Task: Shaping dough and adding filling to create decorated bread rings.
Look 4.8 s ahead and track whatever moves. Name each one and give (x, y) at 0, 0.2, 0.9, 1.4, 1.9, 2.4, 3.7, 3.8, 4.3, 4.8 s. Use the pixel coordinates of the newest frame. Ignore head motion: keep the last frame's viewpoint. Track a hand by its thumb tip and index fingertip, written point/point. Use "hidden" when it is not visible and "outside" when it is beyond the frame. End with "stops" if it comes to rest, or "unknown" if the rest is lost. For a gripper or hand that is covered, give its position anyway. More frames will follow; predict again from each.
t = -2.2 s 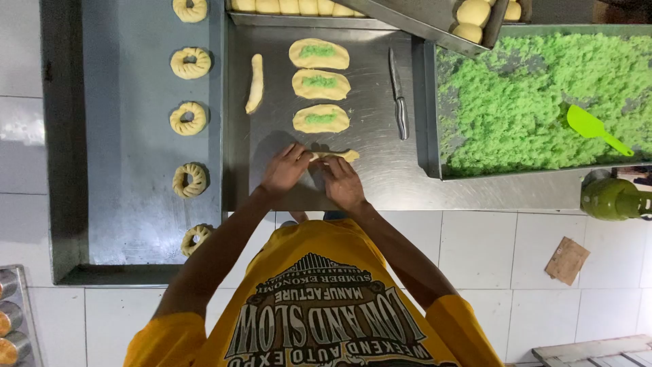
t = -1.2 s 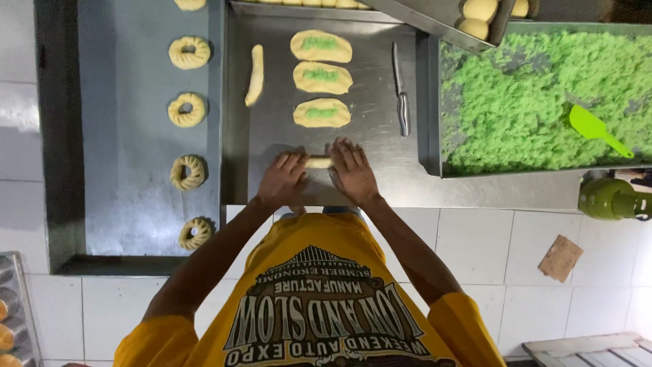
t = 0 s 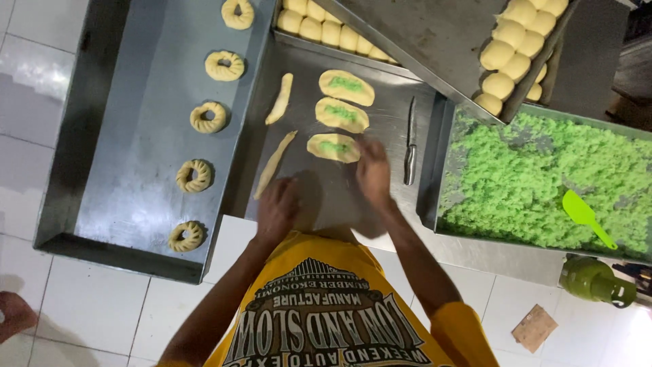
filled dough roll: (334, 148) (331, 150) (334, 158) (342, 161) (342, 161) (340, 167) (408, 129) (418, 111) (423, 104) (423, 104)
filled dough roll: (341, 115) (341, 115) (341, 115) (341, 115) (341, 115) (341, 115) (341, 115) (341, 115) (349, 121) (348, 130)
left hand: (293, 205)/(292, 181) (322, 186)/(325, 165) (329, 159)/(337, 135) (330, 189)/(334, 167) (332, 189)/(338, 167) (329, 193)/(335, 174) (379, 125)/(385, 123) (387, 111)/(394, 106) (327, 155)/(335, 134) (329, 139)/(337, 121)
right hand: (364, 157)/(356, 143) (341, 185)/(336, 161) (346, 159)/(347, 136) (348, 184)/(346, 166) (347, 185)/(343, 168) (347, 185)/(344, 173) (425, 133)/(423, 131) (433, 119)/(431, 115) (347, 152)/(346, 136) (361, 142)/(362, 123)

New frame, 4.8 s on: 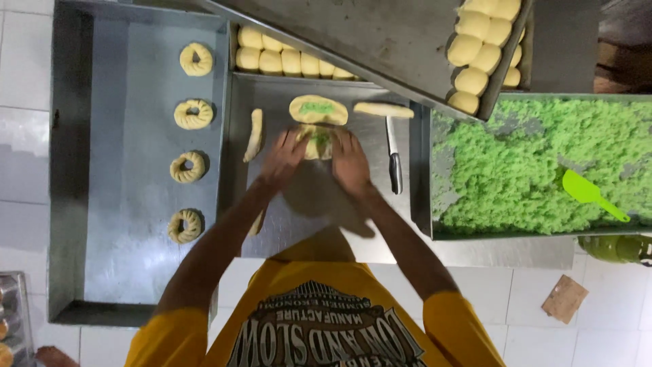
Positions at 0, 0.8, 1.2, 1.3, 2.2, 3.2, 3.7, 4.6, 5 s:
filled dough roll: (319, 143) (324, 134) (321, 139) (320, 146) (316, 154) (380, 123) stops
kitchen knife: (393, 152) (393, 152) (393, 152) (393, 152) (393, 152) (398, 174) (388, 183) (406, 180) (406, 180)
left hand: (303, 153)/(308, 134) (311, 154)/(317, 138) (314, 166)/(316, 147) (313, 174)/(314, 155) (307, 174)/(310, 161) (349, 139)/(352, 119) (319, 156)/(320, 136) (311, 142)/(313, 119) (309, 112)/(309, 85)
right hand: (336, 151)/(333, 132) (329, 150)/(331, 137) (329, 163)/(323, 148) (329, 165)/(323, 150) (328, 164)/(323, 150) (397, 139)/(403, 128) (385, 210)/(400, 195) (324, 138)/(320, 119) (335, 110)/(323, 89)

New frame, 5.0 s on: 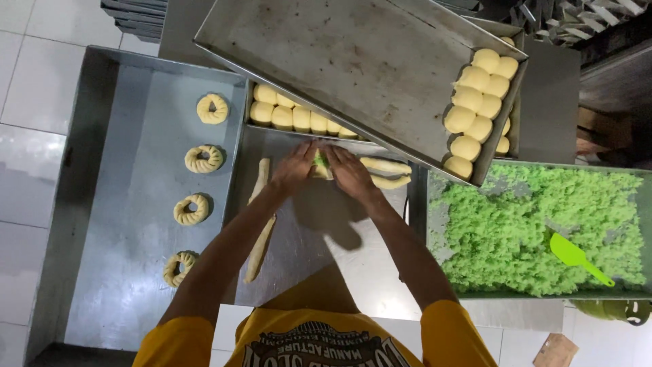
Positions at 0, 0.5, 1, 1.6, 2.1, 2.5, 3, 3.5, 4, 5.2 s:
filled dough roll: (260, 248) (260, 248) (260, 248) (260, 248) (260, 248) (260, 248) (260, 248) (260, 275) (357, 287) (390, 299)
filled dough roll: (321, 163) (324, 162) (321, 167) (319, 167) (318, 177) (317, 180) (325, 165) stops
left hand: (314, 166)/(315, 142) (306, 181)/(318, 165) (307, 194)/(312, 175) (308, 200)/(310, 185) (305, 203)/(311, 187) (292, 183)/(298, 172) (266, 206)/(260, 189) (255, 276)/(252, 259) (323, 280)/(319, 261) (356, 257)/(362, 251)
right hand: (338, 165)/(328, 146) (334, 174)/(331, 163) (329, 188)/(322, 172) (326, 194)/(320, 180) (327, 194)/(323, 185) (345, 186)/(341, 175) (323, 193)/(322, 178) (282, 236)/(278, 231) (368, 242)/(364, 218) (392, 279)/(394, 271)

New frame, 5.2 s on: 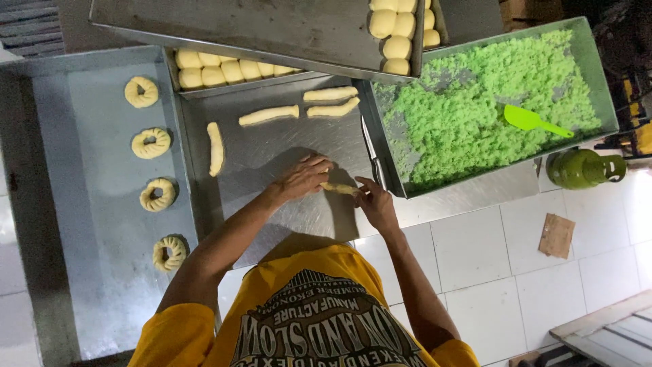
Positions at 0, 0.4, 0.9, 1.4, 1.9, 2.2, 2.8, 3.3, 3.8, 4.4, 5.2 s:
filled dough roll: (337, 188) (299, 171) (276, 174) (281, 185) (279, 186) (279, 190) (278, 188) (282, 175) (279, 178) (281, 178) (273, 181)
kitchen knife: (372, 155) (372, 155) (372, 155) (372, 155) (372, 155) (372, 155) (372, 155) (372, 155) (372, 155) (374, 157) (322, 193)
left hand: (320, 187)/(324, 179) (281, 176)/(281, 166) (288, 186)/(278, 162) (280, 190)/(280, 179) (276, 191)/(269, 172) (300, 200)/(285, 171) (258, 198)/(257, 187) (257, 190)/(254, 179) (296, 198)/(289, 172) (323, 203)/(318, 174) (257, 191)/(250, 182)
right hand: (355, 192)/(356, 184) (329, 174)/(324, 163) (304, 180)/(301, 167) (312, 189)/(308, 172) (306, 191)/(307, 169) (299, 206)/(295, 178) (319, 180)/(313, 168) (327, 175)/(324, 163) (345, 175)/(343, 160) (375, 182)/(379, 159) (324, 206)/(319, 187)

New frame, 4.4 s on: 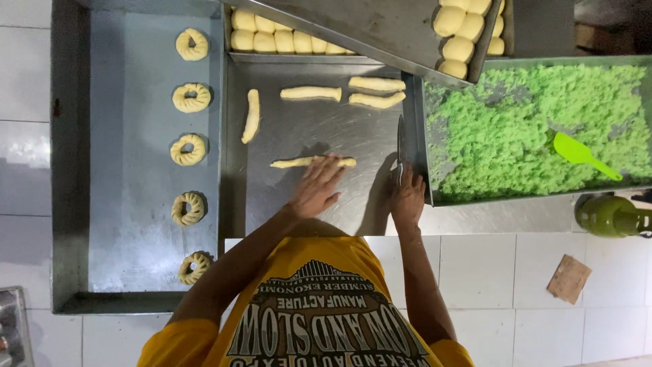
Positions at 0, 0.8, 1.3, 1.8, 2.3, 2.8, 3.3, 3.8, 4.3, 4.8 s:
kitchen knife: (400, 159) (336, 185) (308, 183) (302, 178) (302, 178) (301, 177) (301, 176) (299, 176) (302, 176) (304, 172)
left hand: (341, 195)/(344, 165) (279, 168)/(274, 158) (280, 168)/(272, 157) (276, 168)/(272, 160) (274, 169)/(270, 159) (273, 170)/(271, 160) (276, 169)/(272, 160) stops
right hand: (397, 185)/(407, 163) (344, 198)/(344, 178) (327, 200)/(314, 181) (323, 200)/(311, 178) (323, 199)/(312, 178) (324, 198)/(310, 178) (327, 198)/(310, 178) (327, 197)/(310, 178) stops

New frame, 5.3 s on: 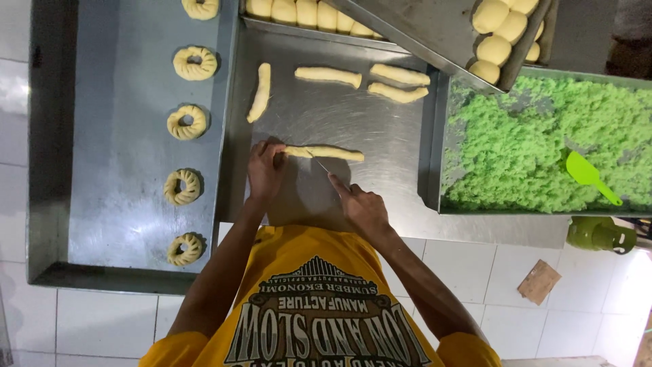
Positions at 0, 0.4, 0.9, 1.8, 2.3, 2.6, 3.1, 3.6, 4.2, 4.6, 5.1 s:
kitchen knife: (328, 173) (333, 178) (345, 180) (352, 181) (358, 183) (362, 186) (363, 184) (373, 186) (408, 167) (420, 145) (420, 145)
left hand: (286, 157)/(283, 149) (284, 156)/(280, 149) (286, 158)/(282, 150) (284, 158)/(281, 149) (283, 159)/(280, 153) (282, 159)/(280, 152) (283, 155)/(280, 148) (284, 155)/(280, 149) (284, 164)/(281, 149) (292, 157)/(289, 146) (298, 156)/(297, 154)
right hand: (347, 197)/(334, 174) (352, 198)/(339, 176) (363, 204)/(348, 178) (369, 206)/(354, 180) (375, 216)/(362, 183) (374, 218)/(364, 185) (380, 214)/(369, 182) (379, 213)/(374, 186) (401, 190)/(415, 167) (362, 165)/(364, 156) (363, 167)/(362, 159)

